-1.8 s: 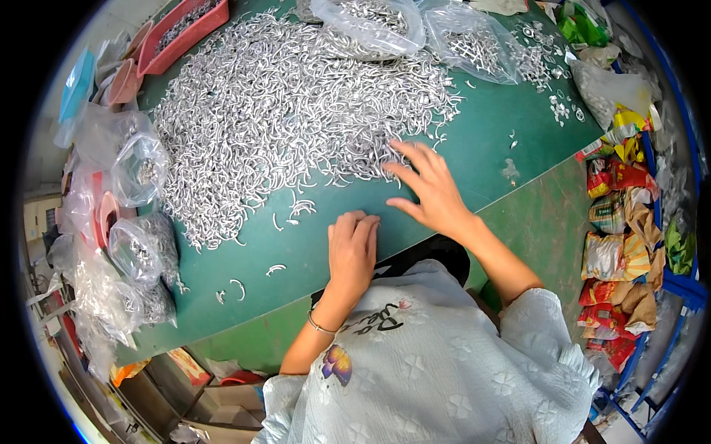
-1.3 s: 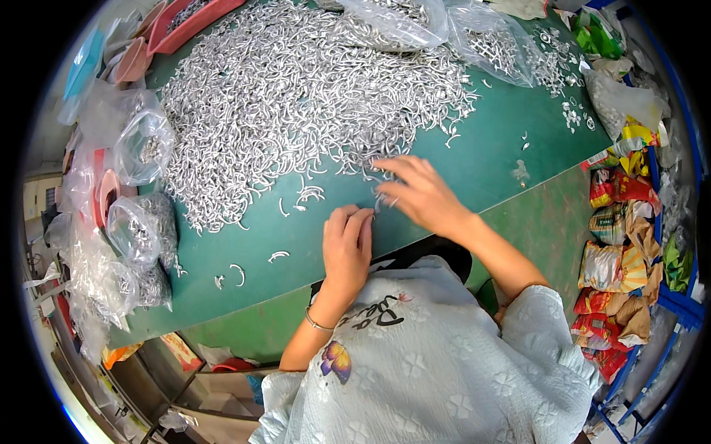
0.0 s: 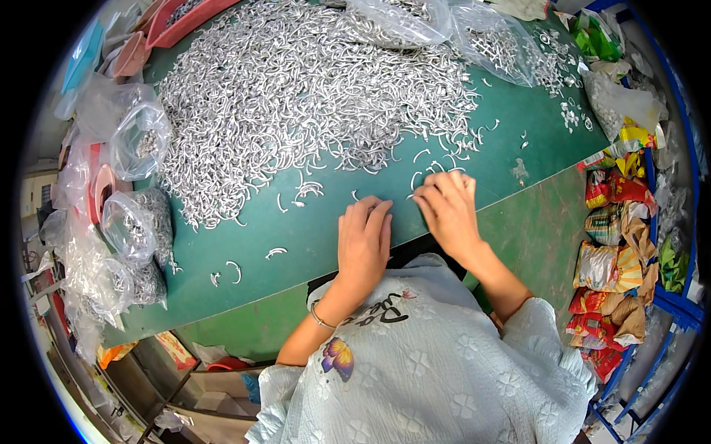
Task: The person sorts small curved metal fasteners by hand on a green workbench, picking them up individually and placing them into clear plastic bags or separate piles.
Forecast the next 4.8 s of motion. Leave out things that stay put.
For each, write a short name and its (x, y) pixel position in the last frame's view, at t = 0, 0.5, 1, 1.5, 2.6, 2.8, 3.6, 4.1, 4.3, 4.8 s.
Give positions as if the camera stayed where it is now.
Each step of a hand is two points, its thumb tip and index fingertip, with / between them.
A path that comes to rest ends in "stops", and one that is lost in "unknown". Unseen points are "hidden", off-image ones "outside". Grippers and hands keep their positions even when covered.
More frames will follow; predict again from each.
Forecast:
thin arc-shaped metal fastener: hidden hidden hidden hidden hidden hidden (480, 131) (449, 165) (449, 165) (441, 173)
small hooked metal fastener: (494, 124) (494, 124) (494, 124) (494, 124) (494, 124) (494, 124) (494, 124) (494, 124) (494, 124) (480, 132)
left hand: (388, 220)/(389, 201) (398, 232)/(400, 224) (404, 225)/(410, 211) (406, 228)/(415, 211) (420, 225)/(429, 207) (414, 226)/(423, 210) (406, 225)/(417, 212) (410, 228)/(418, 206) (406, 228)/(417, 209) (395, 229)/(408, 211)
right hand: (416, 202)/(419, 196) (412, 201)/(411, 195) (429, 190)/(429, 175) (420, 183)/(416, 175) (444, 184)/(447, 176) (468, 171)/(474, 164) (477, 141)/(485, 135) (453, 177)/(459, 169) (450, 177)/(457, 168) (467, 158)/(475, 147)

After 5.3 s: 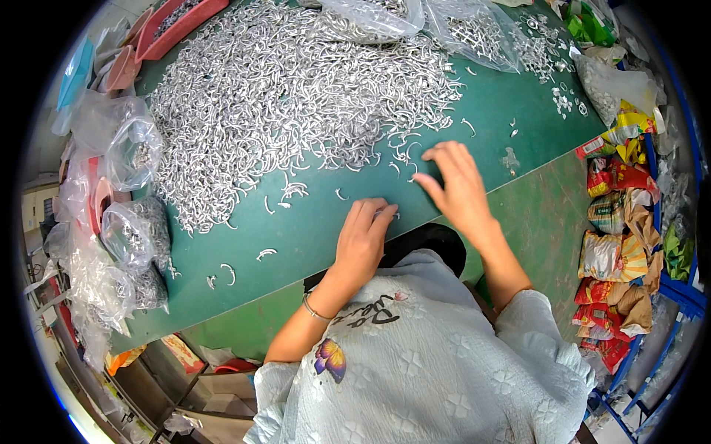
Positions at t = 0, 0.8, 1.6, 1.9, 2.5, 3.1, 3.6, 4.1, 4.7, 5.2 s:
bunch of curved metal fasteners: hidden hidden hidden hidden hidden hidden hidden (296, 244) (282, 244) (282, 244)
curved silver fastener: hidden hidden hidden hidden hidden hidden (319, 227) (399, 205) (444, 164) (477, 133)
left hand: (386, 222)/(394, 206) (371, 231)/(377, 213) (314, 249)/(310, 236) (308, 240)/(302, 229) (301, 219)/(294, 206) (333, 255)/(342, 232) (326, 260)/(328, 249) (300, 248)/(299, 237) (273, 260)/(257, 244) (277, 256)/(269, 241)
right hand: (424, 173)/(432, 158) (426, 179)/(429, 165) (335, 235)/(325, 218) (373, 209)/(368, 198) (388, 209)/(386, 201) (326, 215)/(307, 206) (338, 218)/(327, 213) (413, 204)/(409, 195) (456, 135)/(461, 116) (374, 202)/(371, 166)

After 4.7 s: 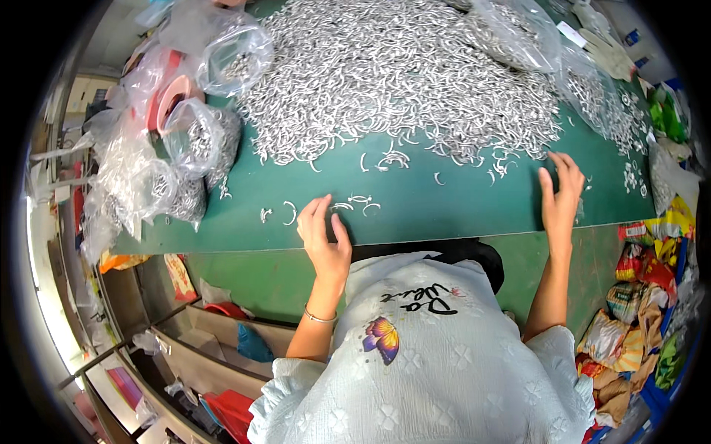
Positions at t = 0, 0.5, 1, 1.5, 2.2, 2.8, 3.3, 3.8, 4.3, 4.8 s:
curved silver fastener: (342, 205) (348, 206) (477, 215) (554, 195) hidden hidden hidden hidden hidden hidden
curved silver fastener: (529, 189) (562, 174) (562, 174) (562, 174) hidden hidden hidden hidden hidden hidden
left hand: (340, 216)/(333, 194) (343, 214)/(343, 196) (461, 219)/(479, 202) (533, 195)/(543, 184) (432, 174)/(439, 155) (418, 167)/(422, 143) (439, 145)/(444, 118) (416, 118)/(421, 108) (391, 112)/(400, 95) (467, 202)/(471, 184)
right hand: (543, 170)/(551, 155) (457, 199)/(468, 166) (538, 199)/(546, 186) (568, 198)/(577, 186) (463, 197)/(473, 160) (474, 141)/(474, 118) (511, 129)/(527, 108) (459, 150)/(459, 139) (505, 163)/(509, 150) (496, 146)/(503, 142)

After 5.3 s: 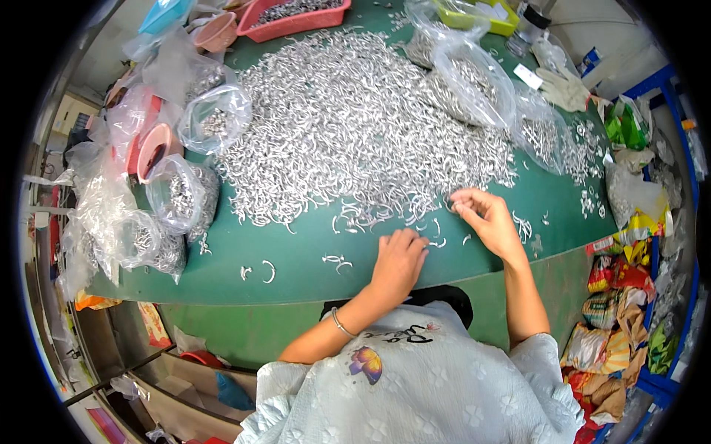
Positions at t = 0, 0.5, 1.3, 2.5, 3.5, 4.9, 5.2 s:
left hand: (424, 254)/(427, 243) (431, 260)/(434, 247) (418, 252)/(417, 244) (413, 266)/(414, 252) (391, 271)/(400, 261) (385, 274)/(391, 265) (368, 271)/(376, 261)
right hand: (457, 207)/(453, 197) (362, 16)/(359, 6) (441, 256)/(441, 244) (435, 231)/(436, 214) (426, 230)/(429, 224) (454, 225)/(458, 222) (454, 229)/(458, 227)

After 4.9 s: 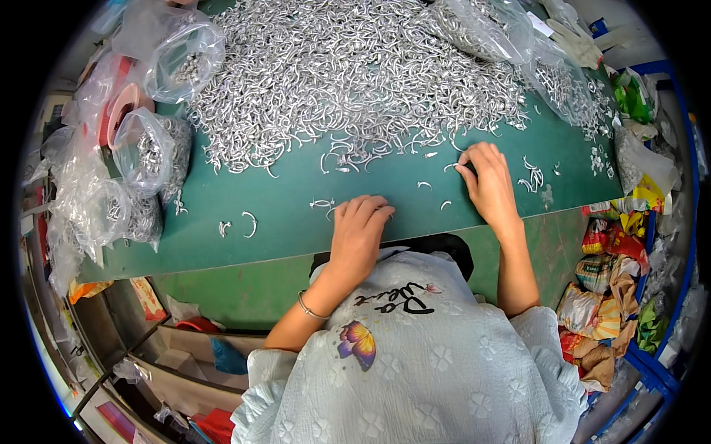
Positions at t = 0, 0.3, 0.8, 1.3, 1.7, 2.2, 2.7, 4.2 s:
bunch of curved metal fasteners: (323, 206) (331, 205) (329, 205) (315, 206) (335, 208) (335, 201) (255, 222) (255, 222)
left hand: (383, 220)/(389, 210) (363, 218)/(372, 205) (343, 212)/(348, 198) (371, 213)/(370, 188) (351, 220)/(344, 200) (351, 213)/(349, 195) (271, 223)/(259, 208) (355, 204)/(351, 168)
right hand: (459, 167)/(465, 164) (460, 172)/(464, 169) (500, 182)/(509, 173) (450, 212)/(452, 182) (436, 203)/(438, 178) (462, 178)/(468, 174) (442, 212)/(444, 183) (370, 198)/(363, 175)

